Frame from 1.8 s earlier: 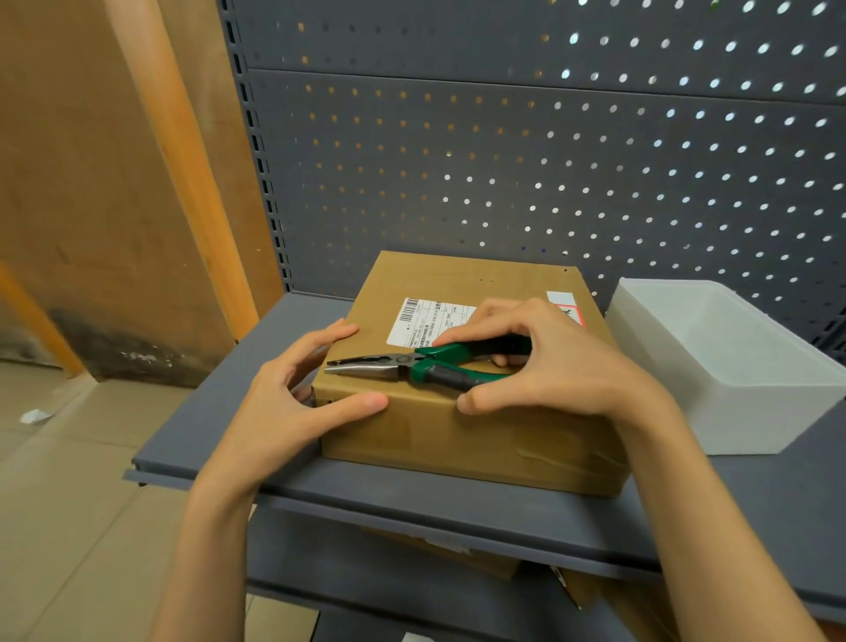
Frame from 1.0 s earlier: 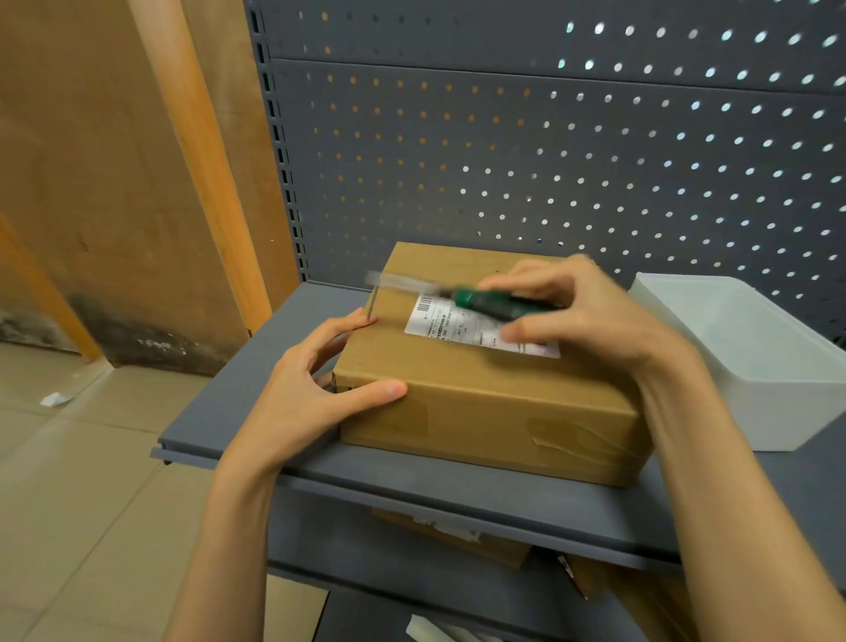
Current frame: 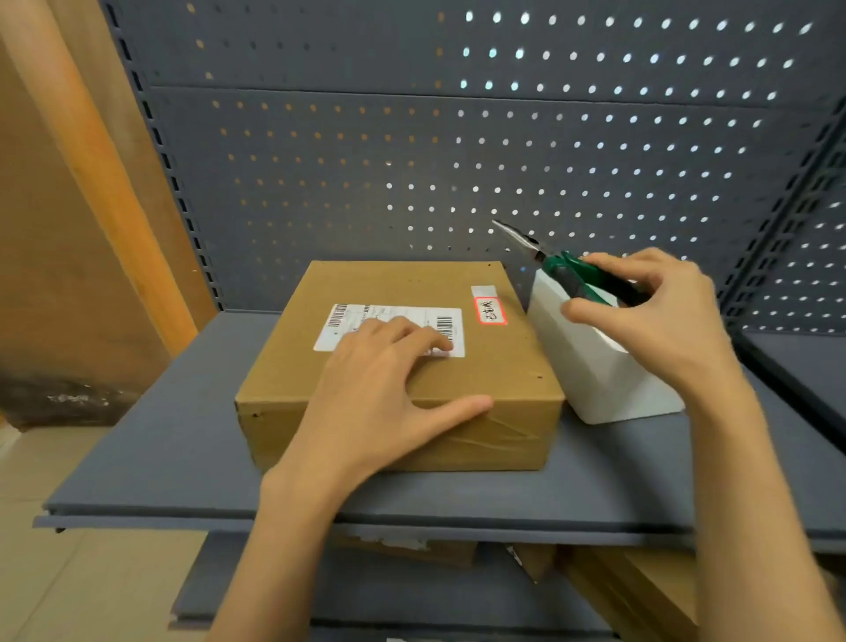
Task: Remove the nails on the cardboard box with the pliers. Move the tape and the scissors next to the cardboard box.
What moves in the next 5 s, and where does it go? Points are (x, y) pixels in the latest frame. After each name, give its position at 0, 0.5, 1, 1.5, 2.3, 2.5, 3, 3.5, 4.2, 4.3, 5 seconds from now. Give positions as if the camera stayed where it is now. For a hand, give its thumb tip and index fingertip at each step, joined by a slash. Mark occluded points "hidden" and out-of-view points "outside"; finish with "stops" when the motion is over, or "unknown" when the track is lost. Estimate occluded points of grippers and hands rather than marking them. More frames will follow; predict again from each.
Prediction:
green-handled pliers: (562, 267) (656, 309) (687, 291) (772, 324) (709, 394) (711, 395) (712, 394) (728, 410) stops
thin metal nail: (469, 295) (593, 301) hidden hidden hidden hidden hidden hidden hidden hidden hidden
left hand: (491, 396)/(455, 354) (532, 408)/(499, 363) (531, 409)/(499, 362) (532, 408)/(500, 364) (533, 408)/(501, 364) (535, 408)/(503, 363) (547, 400)/(510, 360) outside/(836, 301) outside outside outside
right hand: (559, 300)/(566, 249) (650, 341)/(677, 285) (668, 322)/(712, 272) (746, 337)/(790, 317) (689, 406)/(745, 394) (687, 402)/(748, 394) (694, 403)/(738, 375) outside outside outside outside

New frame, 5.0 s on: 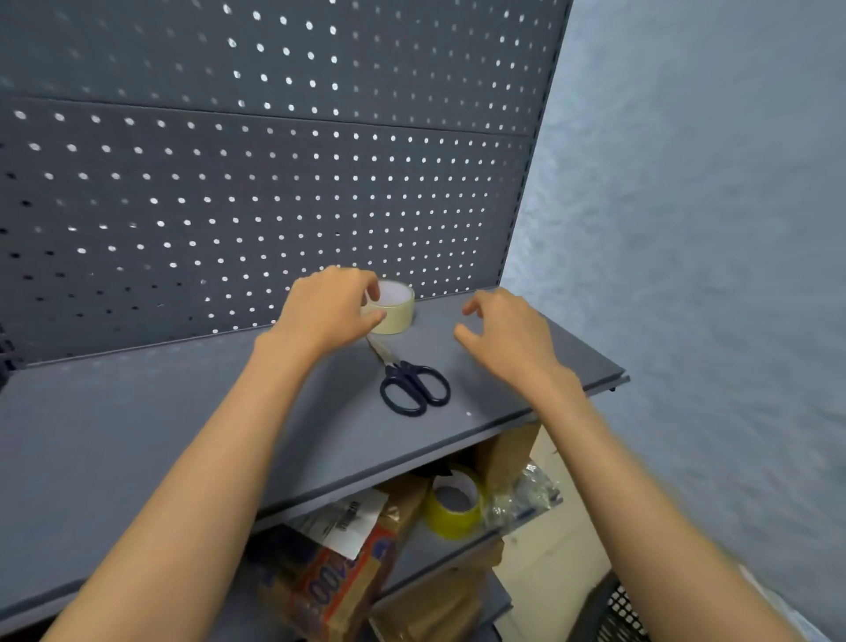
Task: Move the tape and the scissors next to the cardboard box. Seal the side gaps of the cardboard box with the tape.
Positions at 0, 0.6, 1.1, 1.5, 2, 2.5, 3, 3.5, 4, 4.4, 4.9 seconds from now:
roll of clear tape: (391, 307) (385, 308) (319, 250) (221, 259) outside hidden hidden hidden hidden hidden hidden
dark-handled scissors: (404, 377) (402, 373) (411, 336) (375, 295) (89, 351) outside hidden hidden outside outside outside
left hand: (382, 301)/(375, 287) (386, 315)/(387, 302) (342, 264)/(339, 260) (262, 279)/(252, 269) outside unknown
right hand: (459, 320)/(467, 305) (402, 376)/(435, 369) (414, 338)/(453, 337) (384, 299)/(413, 302) (104, 360)/(161, 356) outside unknown

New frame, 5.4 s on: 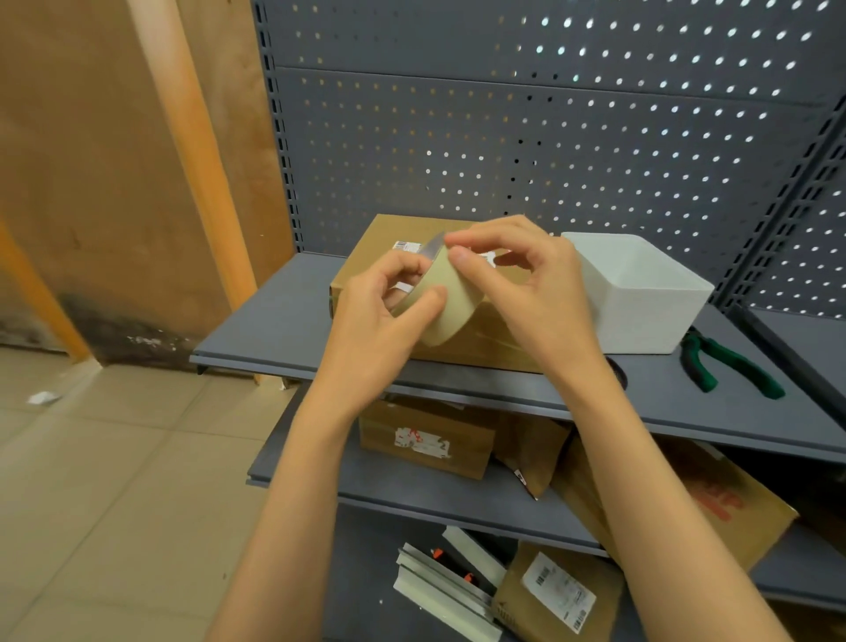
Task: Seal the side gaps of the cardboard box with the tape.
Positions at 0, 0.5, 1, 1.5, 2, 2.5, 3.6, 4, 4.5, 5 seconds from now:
roll of clear tape: (443, 291) (438, 317) (444, 330) (385, 381) (266, 338) (329, 342) (347, 364) (346, 352) (337, 367) (337, 378)
left hand: (445, 286)/(451, 276) (465, 304)/(477, 307) (469, 313)/(479, 316) (402, 335)/(408, 359) (306, 296)/(277, 324) (336, 279)/(331, 320) (350, 298)/(350, 332) (356, 294)/(363, 317) (353, 313)/(361, 336) (351, 318)/(348, 342)
right hand: (457, 248)/(444, 239) (454, 257)/(446, 259) (455, 265)/(451, 270) (405, 287)/(407, 291) (333, 281)/(335, 278) (330, 258)/(332, 252) (332, 272)/(337, 262) (340, 255)/(329, 257) (345, 288)/(325, 264) (346, 284)/(329, 265)

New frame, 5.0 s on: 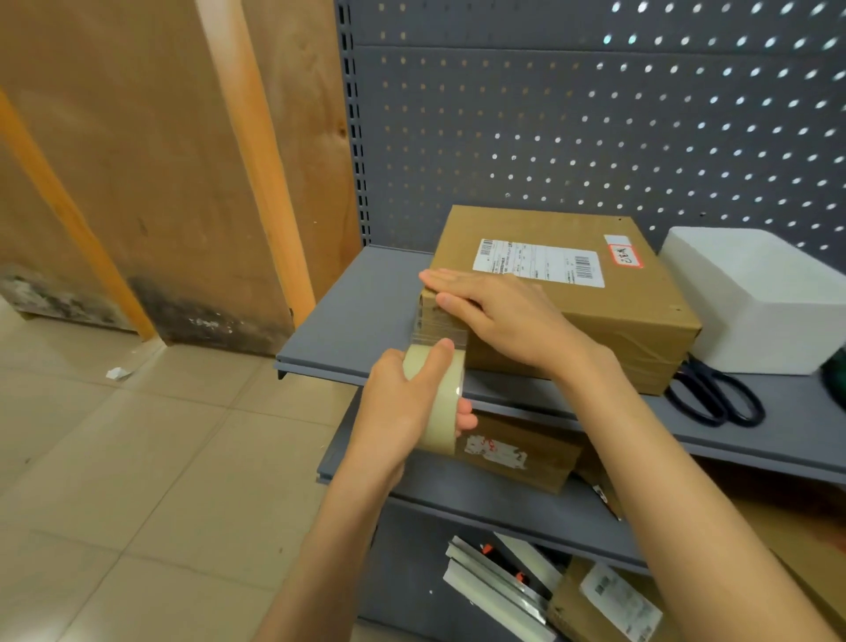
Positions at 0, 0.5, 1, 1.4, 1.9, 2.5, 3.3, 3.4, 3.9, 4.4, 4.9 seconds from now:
dark-handled scissors: (709, 388) (709, 388) (709, 388) (709, 388) (698, 377) (756, 312) (557, 386) (543, 376) (521, 364) (519, 369) (542, 368)
left hand: (451, 332)/(444, 357) (438, 327)/(423, 332) (419, 327)/(420, 330) (417, 324)/(425, 331) (424, 322)/(424, 328) (424, 323)/(424, 328) (418, 326)/(424, 327) (416, 325)/(425, 327) (419, 325)/(430, 331) (418, 325)/(426, 327) (421, 323)/(434, 328)
right hand: (440, 291)/(418, 268) (440, 284)/(420, 264) (438, 283)/(419, 263) (480, 271)/(467, 232) (697, 377)/(709, 374) (754, 328)/(772, 328) (535, 415)/(575, 393) (522, 402)/(561, 383) (504, 381)/(536, 378) (503, 390)/(534, 383) (520, 386)/(545, 377)

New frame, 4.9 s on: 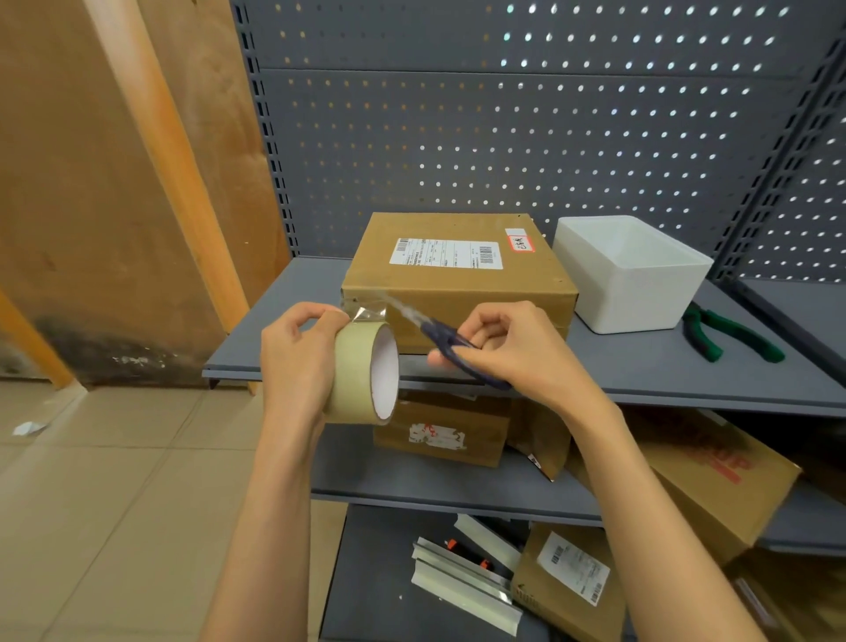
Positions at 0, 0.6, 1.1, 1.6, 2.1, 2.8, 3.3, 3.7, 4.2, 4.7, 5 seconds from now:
roll of clear tape: (364, 372) (391, 375) (383, 370) (308, 311) (277, 314) (262, 318) stops
dark-handled scissors: (443, 336) (594, 312) (582, 347) stops
left hand: (340, 313)/(350, 315) (375, 310)/(386, 313) (378, 307)/(386, 311) (322, 258)/(290, 212) (293, 303)/(277, 301) (360, 274)/(376, 260) (352, 276)/(364, 246) (354, 313)/(360, 259) (351, 301)/(362, 268) (352, 306)/(361, 266) (360, 292)/(341, 253)
right hand: (428, 356)/(452, 348) (591, 318)/(608, 327) (582, 348)/(602, 347) (605, 284)/(604, 275) (466, 274)/(457, 271) (371, 267)/(359, 268) (357, 268)/(352, 272) (368, 322)/(364, 271) (353, 296)/(360, 275) (356, 295)/(363, 274) (414, 252)/(421, 227)

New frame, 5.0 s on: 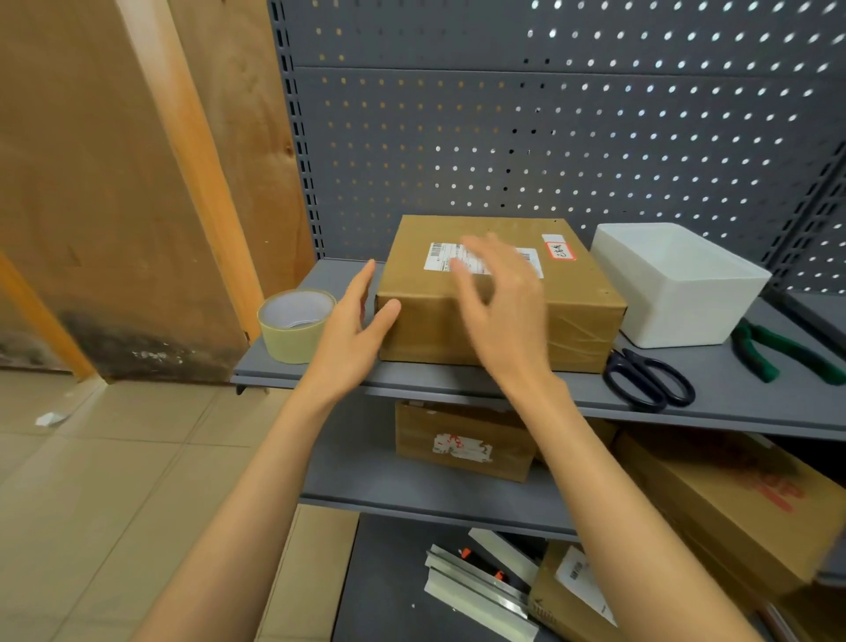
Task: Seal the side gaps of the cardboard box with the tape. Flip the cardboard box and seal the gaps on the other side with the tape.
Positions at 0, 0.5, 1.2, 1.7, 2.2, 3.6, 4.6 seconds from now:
roll of clear tape: (297, 326) (297, 326) (297, 326) (297, 326) (297, 326) (303, 323) (342, 313)
cardboard box with white label and red sticker: (496, 290) (495, 289) (514, 227) (539, 197) (495, 288) (498, 298) (498, 298)
left hand: (396, 300)/(376, 259) (405, 272)/(394, 284) (365, 201)/(320, 208) (418, 216)/(433, 218) (387, 270)/(414, 281) (324, 339)/(318, 322) (360, 298)/(366, 301)
right hand: (456, 259)/(463, 234) (603, 278)/(586, 296) (630, 230)/(615, 236) (648, 217)/(713, 273) (611, 285)/(600, 294) (436, 317)/(438, 316) (354, 288)/(351, 282)

